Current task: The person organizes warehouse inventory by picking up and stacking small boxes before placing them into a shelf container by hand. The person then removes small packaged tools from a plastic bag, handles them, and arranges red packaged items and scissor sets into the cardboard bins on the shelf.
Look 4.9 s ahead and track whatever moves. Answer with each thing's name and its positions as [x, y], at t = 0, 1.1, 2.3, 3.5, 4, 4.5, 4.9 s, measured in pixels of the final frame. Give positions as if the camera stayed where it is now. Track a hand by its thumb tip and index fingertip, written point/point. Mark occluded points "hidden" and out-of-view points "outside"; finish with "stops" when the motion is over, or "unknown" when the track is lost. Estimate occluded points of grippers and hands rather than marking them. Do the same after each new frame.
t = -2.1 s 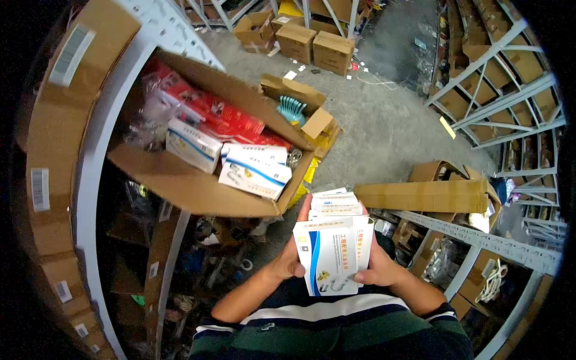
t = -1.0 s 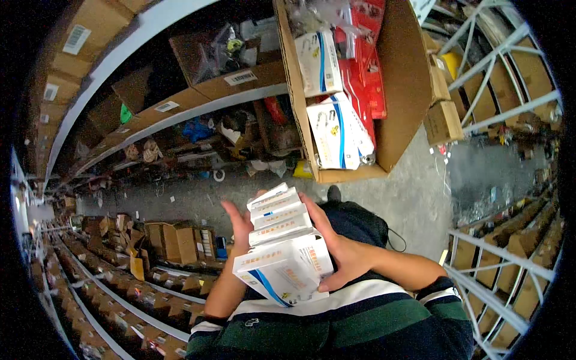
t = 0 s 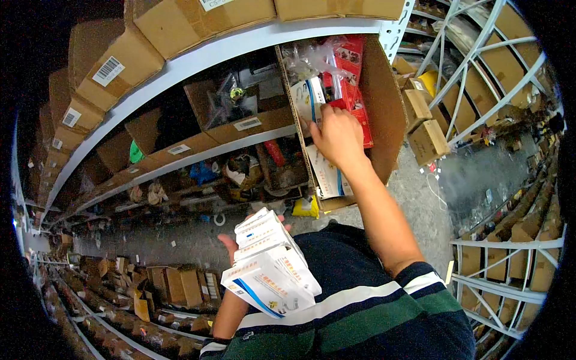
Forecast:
stack of white and blue boxes: [270, 265] [274, 262] [276, 263] [278, 266] [279, 267] [281, 262] [271, 234]
white and blue small box: [308, 103] [333, 170] [364, 160] [337, 177] [348, 178] [360, 307] [267, 310]
white and blue small box: [328, 173] [328, 173] [328, 173] [334, 144] [341, 142] [349, 271] [253, 276]
left hand: [214, 234]/[268, 213] [219, 224]/[268, 206] [219, 222]/[270, 206] [223, 225]/[264, 210] [223, 224]/[265, 209] [223, 221]/[267, 209] [221, 219]/[266, 208]
right hand: [315, 123]/[327, 111] [347, 188]/[359, 164] [372, 182]/[394, 162] [327, 183]/[347, 152] [340, 183]/[369, 150] [358, 333]/[380, 247] [286, 334]/[271, 269]

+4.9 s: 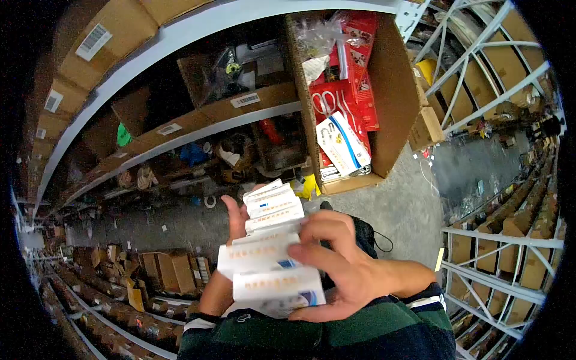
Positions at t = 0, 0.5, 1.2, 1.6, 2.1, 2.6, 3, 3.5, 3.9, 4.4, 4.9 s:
white and blue small box: [277, 290] [278, 288] [287, 285] [290, 276] [244, 267] [264, 259] stops
white and blue small box: [259, 255] [259, 248] [269, 243] [271, 234] [241, 243] [247, 244] stops
white and blue small box: [342, 144] [342, 142] [364, 147] [371, 269] [268, 304] [257, 293] [259, 295] [260, 297] [255, 296] stops
red tool packet with scissors picture: [333, 106] [333, 106] [333, 106] [333, 106] [333, 106] [337, 122] [334, 145] [358, 109] [350, 157] [393, 127] [361, 165]
right hand: [299, 315]/[289, 242] [351, 167]/[361, 141] [374, 163]/[387, 144] [397, 293]/[435, 186] [321, 324]/[284, 275] [347, 136]/[363, 110] [338, 173]/[338, 133] [363, 132]/[380, 107] [373, 162]/[379, 161] [409, 153]/[418, 141] [371, 164]/[365, 152]

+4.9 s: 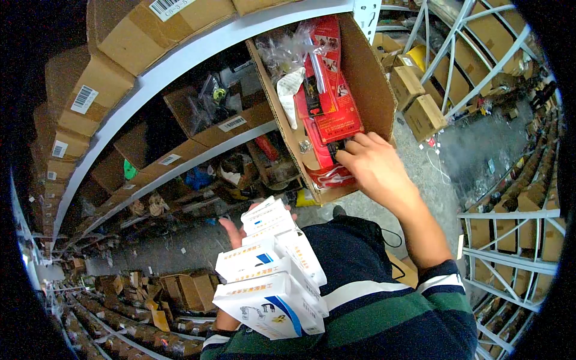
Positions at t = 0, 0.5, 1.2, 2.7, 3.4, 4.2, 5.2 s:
stack of white and blue boxes: [275, 229] [273, 231] [269, 228] [274, 227] [275, 224] [275, 224] [271, 216]
white and blue small box: [265, 272] [266, 274] [265, 272] [266, 271] [266, 267] [265, 268] [278, 272]
white and blue small box: [248, 258] [247, 261] [246, 261] [248, 258] [249, 255] [248, 255] [263, 252]
white and blue small box: [263, 307] [265, 309] [266, 308] [263, 306] [263, 303] [262, 304] [280, 305]
clear plastic bag of small tools: [284, 50] [284, 50] [316, 105] [338, 172] stops
scissor set on red card: [324, 81] [324, 81] [324, 81] [294, 74] [284, 66] [298, 87] [303, 117]
right hand: [355, 168]/[348, 158] [328, 131]/[314, 113] [343, 121]/[323, 96] [314, 79]/[320, 77] [298, 106]/[307, 74] [330, 108]/[328, 81] [330, 330]/[302, 224]

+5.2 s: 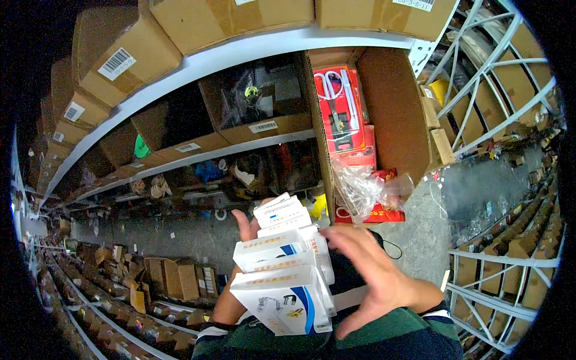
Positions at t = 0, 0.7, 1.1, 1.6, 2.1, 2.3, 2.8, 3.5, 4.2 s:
stack of white and blue boxes: [284, 219] [280, 243] [278, 230] [279, 254] [276, 255] [277, 255] [282, 253] [289, 256] [301, 260]
white and blue small box: [281, 273] [279, 329] [318, 298] [402, 175] [366, 101] [354, 84] [353, 94] [355, 103] [340, 81]
white and blue small box: [270, 251] [268, 308] [291, 276] [377, 143] [343, 107] [337, 93] [341, 106] [348, 113] [331, 86]
white and blue small box: [277, 304] [279, 350] [323, 327] [434, 153] [389, 81] [380, 66] [367, 76] [362, 87] [342, 68]
left hand: [230, 213]/[277, 202] [231, 215]/[277, 206] [234, 214]/[282, 210] [231, 211]/[279, 204] [225, 213]/[283, 207] [227, 211]/[274, 203] [232, 209]/[285, 200] [238, 211]/[299, 206] [246, 225]/[311, 213]
right hand: [335, 330]/[334, 231] [304, 356]/[294, 293] [313, 345]/[325, 248] [437, 157]/[411, 131] [385, 83]/[384, 79] [371, 67]/[379, 69] [353, 79]/[360, 74] [353, 91]/[346, 75] [330, 56]/[332, 67]

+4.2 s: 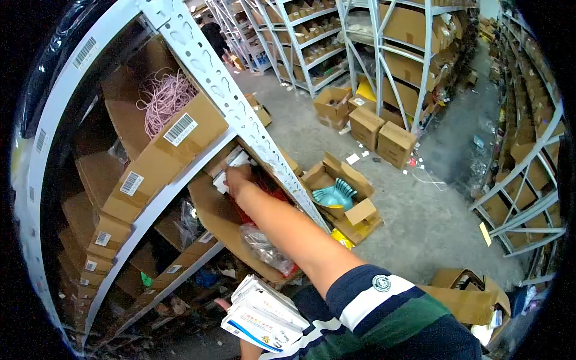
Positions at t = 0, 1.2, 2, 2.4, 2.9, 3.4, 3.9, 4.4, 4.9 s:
stack of white and blue boxes: [264, 315] [268, 314] [268, 310] [242, 294] [250, 306] [256, 307] [259, 308] [254, 307] [253, 306]
white and blue small box: [233, 175] [231, 169] hidden hidden hidden hidden [183, 205] stops
white and blue small box: [229, 184] [238, 175] hidden hidden hidden hidden [191, 207] stops
white and blue small box: [229, 165] [225, 163] hidden hidden hidden hidden [180, 199] stops
bunch of four white and blue boxes: hidden hidden hidden [257, 311] [277, 299] [275, 303] [245, 216] [221, 192] [226, 191]
left hand: [211, 304]/[254, 280] [220, 303]/[246, 282] [219, 301]/[245, 284] [215, 302]/[241, 287] [217, 307]/[236, 290] [219, 307]/[243, 290] [217, 303]/[248, 285] stops
right hand: [221, 160]/[230, 164] [231, 159]/[235, 156] [267, 330]/[246, 280] [262, 330]/[257, 290] [294, 296]/[270, 285] [284, 288]/[263, 282] [256, 199]/[243, 195] [217, 171]/[213, 168] [217, 179]/[221, 172]

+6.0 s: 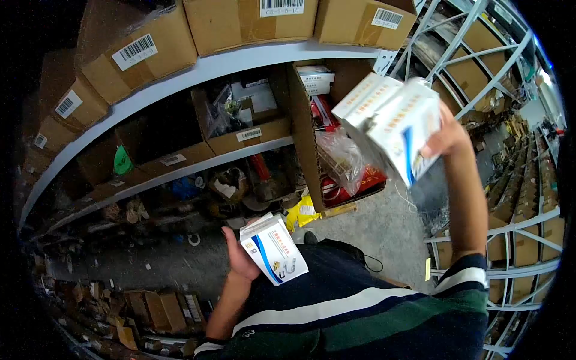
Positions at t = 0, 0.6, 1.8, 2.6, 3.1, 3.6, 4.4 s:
bunch of four white and blue boxes: [389, 126] [361, 113] [312, 105] [315, 116] [312, 115] [305, 109] [309, 104]
left hand: [218, 229]/[261, 215] [219, 229]/[267, 214] [220, 229]/[271, 216] [219, 230]/[270, 216] [222, 224]/[272, 213] stops
right hand: [424, 152]/[385, 96] [384, 127]/[331, 76] [323, 107]/[292, 84] [319, 120]/[297, 102] [321, 126]/[304, 106] [329, 135]/[297, 86] [329, 118]/[295, 79]

